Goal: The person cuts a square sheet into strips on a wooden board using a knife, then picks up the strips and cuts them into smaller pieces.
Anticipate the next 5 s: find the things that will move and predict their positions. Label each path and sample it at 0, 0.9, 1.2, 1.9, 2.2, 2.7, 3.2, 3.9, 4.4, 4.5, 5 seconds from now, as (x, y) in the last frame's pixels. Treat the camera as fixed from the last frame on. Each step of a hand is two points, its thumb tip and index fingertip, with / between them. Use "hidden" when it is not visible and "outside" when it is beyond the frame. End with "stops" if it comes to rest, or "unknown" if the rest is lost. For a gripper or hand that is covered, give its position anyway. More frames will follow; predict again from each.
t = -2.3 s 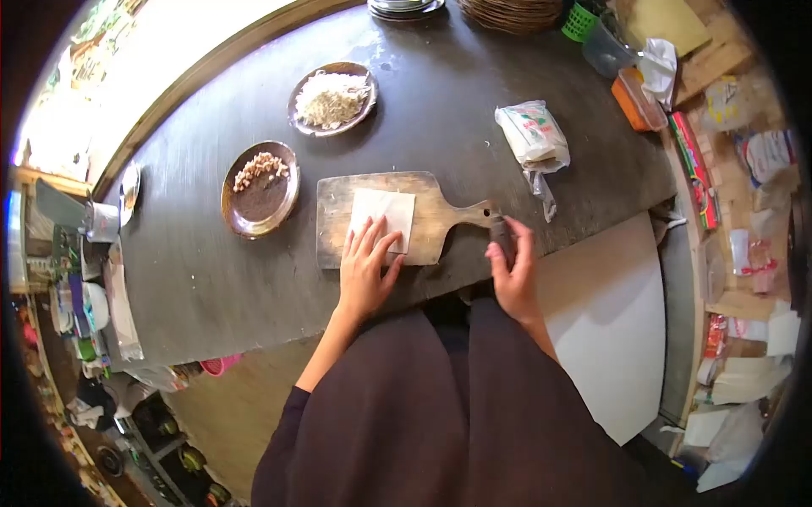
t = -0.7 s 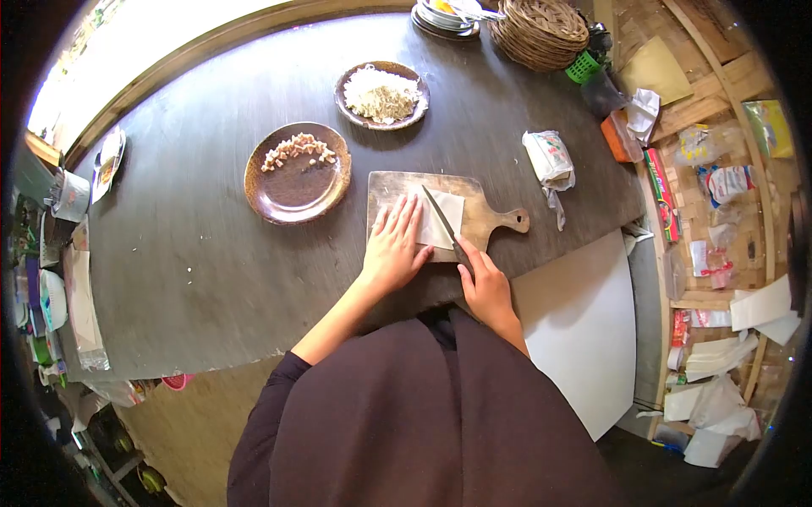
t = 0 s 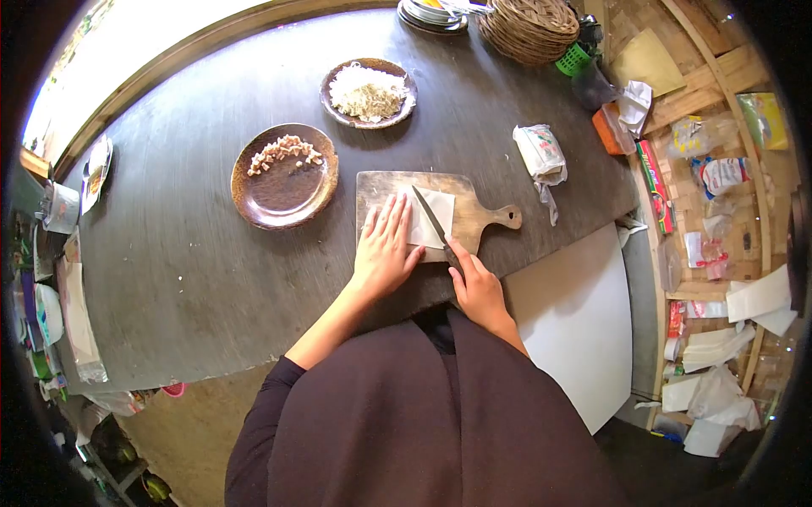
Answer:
dark-handled kitchen knife: (439, 231) (440, 230) (440, 231) (460, 238) (470, 240) (469, 241) (459, 240) (445, 237) stops
right hand: (451, 270)/(452, 238) (452, 268)/(454, 234) (451, 270)/(453, 236) (464, 275)/(472, 243) (474, 280)/(483, 248) (474, 281)/(482, 249) (465, 281)/(473, 247) (446, 280)/(452, 245) stops

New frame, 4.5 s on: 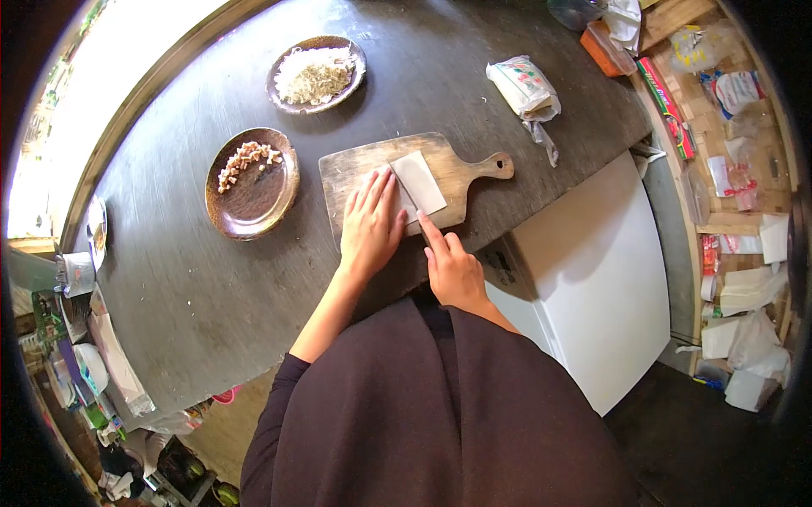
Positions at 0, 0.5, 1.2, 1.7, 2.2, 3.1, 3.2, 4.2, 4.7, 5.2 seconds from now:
dark-handled kitchen knife: (415, 205) (417, 204) (428, 203) stops

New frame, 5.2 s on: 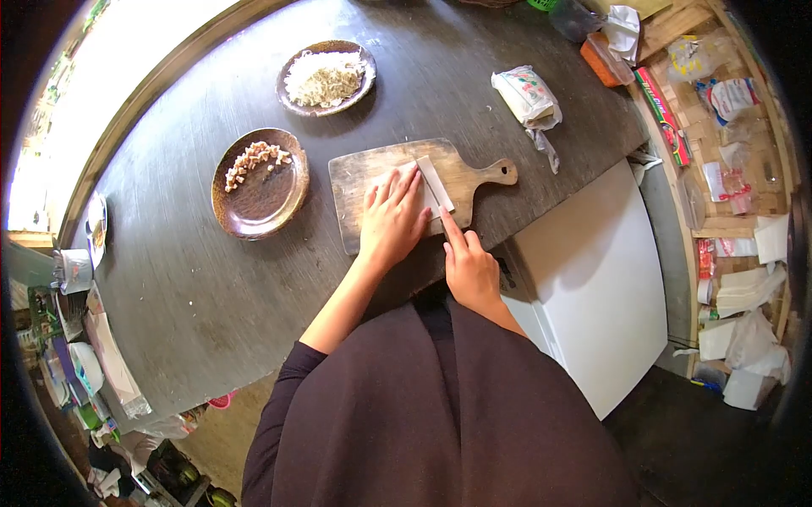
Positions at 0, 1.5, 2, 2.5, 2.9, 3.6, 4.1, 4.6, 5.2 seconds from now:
dark-handled kitchen knife: (439, 203) (438, 204) (440, 207) (440, 210) (441, 212) (443, 213) (444, 216) (447, 225) (450, 230)
right hand: (445, 247)/(443, 208) (445, 250)/(444, 210) (446, 254)/(445, 214) (447, 257)/(446, 217) (449, 260)/(447, 220) (450, 261)/(447, 221) (451, 262)/(450, 222) (452, 271)/(452, 231) (459, 278)/(457, 238)

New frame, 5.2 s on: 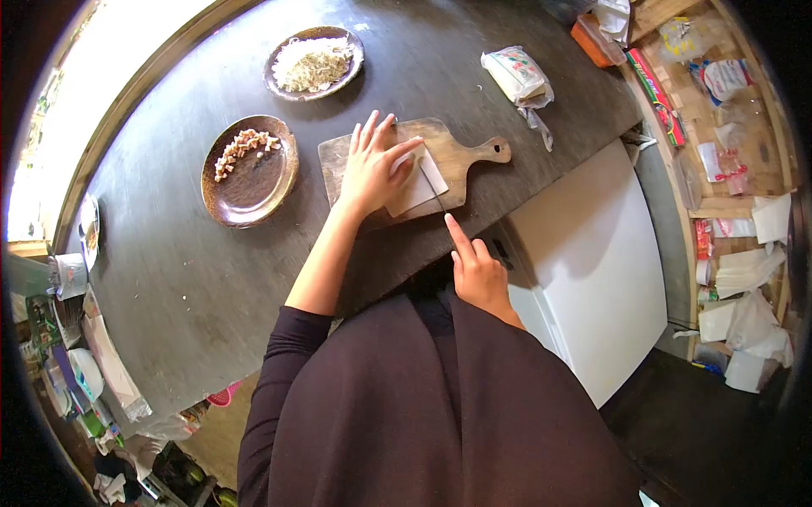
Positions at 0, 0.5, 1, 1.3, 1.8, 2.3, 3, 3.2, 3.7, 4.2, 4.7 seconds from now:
dark-handled kitchen knife: (444, 209) (448, 214) (452, 222) (455, 230) (463, 244) (448, 212) (461, 234) (464, 236) (460, 218) (427, 200) (420, 193)
white dough strip: hidden hidden hidden hidden hidden hidden (437, 180) (439, 183) (435, 161) stops
left hand: (406, 161)/(420, 139) (416, 180)/(421, 145) (418, 182)/(424, 145) (419, 183)/(424, 145) (402, 206)/(400, 165) unknown
right hand: (454, 258)/(451, 217) (457, 261)/(453, 222) (462, 270)/(457, 231) (463, 277)/(461, 238) (474, 290)/(469, 253) (458, 258)/(454, 219) (471, 278)/(466, 240) (472, 279)/(468, 242) (469, 260)/(467, 222) (437, 245)/(433, 204) (433, 236)/(426, 196)

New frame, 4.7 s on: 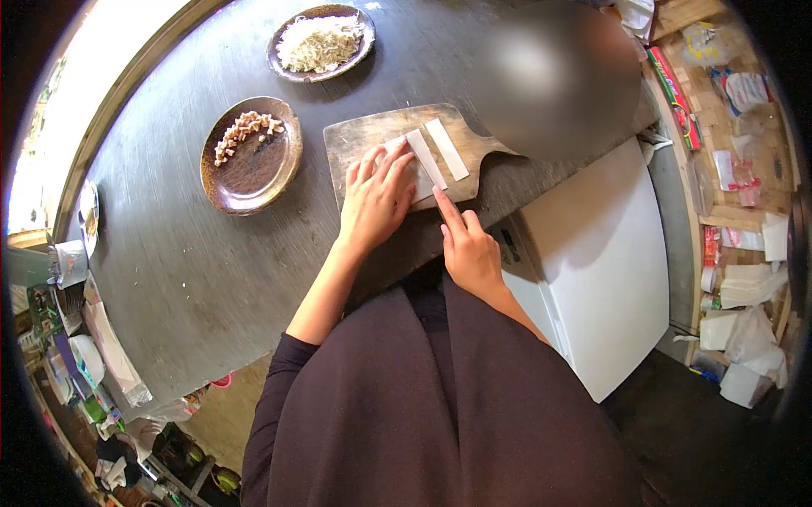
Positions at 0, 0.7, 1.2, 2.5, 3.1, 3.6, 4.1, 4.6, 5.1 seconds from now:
dark-handled kitchen knife: (431, 184) (432, 180) (432, 181) (434, 191) (435, 191) (436, 194) (440, 204) (441, 204) (445, 213)
left hand: (408, 188)/(408, 154) (413, 186)/(406, 146) (414, 186)/(406, 146) (401, 175)/(404, 136) (396, 149)/(417, 131) (396, 148)/(416, 131) (395, 148)/(416, 131) (402, 156)/(424, 139) unknown
right hand: (443, 230)/(437, 188) (443, 227)/(437, 186) (440, 230)/(436, 188) (445, 242)/(441, 199) (444, 241)/(442, 200) (446, 246)/(445, 202) (448, 253)/(448, 212) (449, 254)/(449, 212) (453, 263)/(452, 221)

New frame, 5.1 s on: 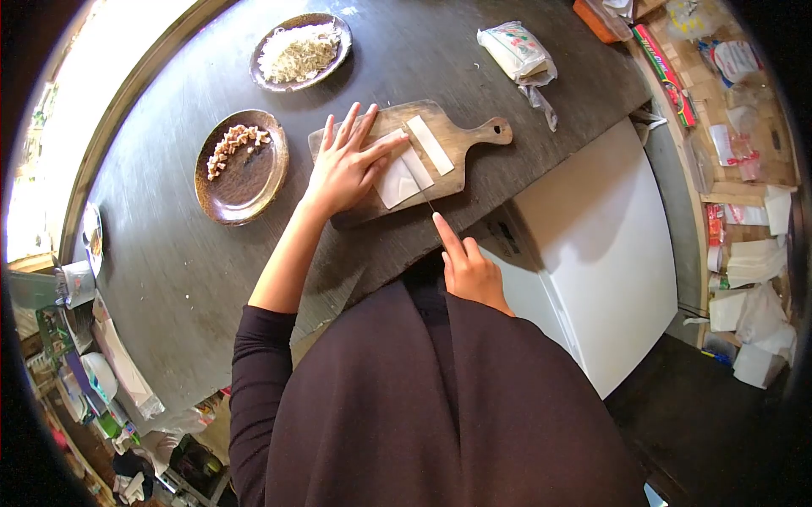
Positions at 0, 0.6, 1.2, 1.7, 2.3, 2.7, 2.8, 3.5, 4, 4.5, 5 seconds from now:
dark-handled kitchen knife: (431, 208) (439, 220) (453, 239) (449, 233) (436, 207) (435, 201) (435, 196) (415, 189) (408, 186) stops
right hand: (444, 257)/(437, 215) (451, 268)/(446, 228) (464, 288)/(460, 250) (461, 279)/(455, 242) (451, 254)/(443, 214) (449, 247)/(442, 207) (448, 243)/(441, 203) (431, 236)/(424, 194) (423, 233)/(413, 191) stops

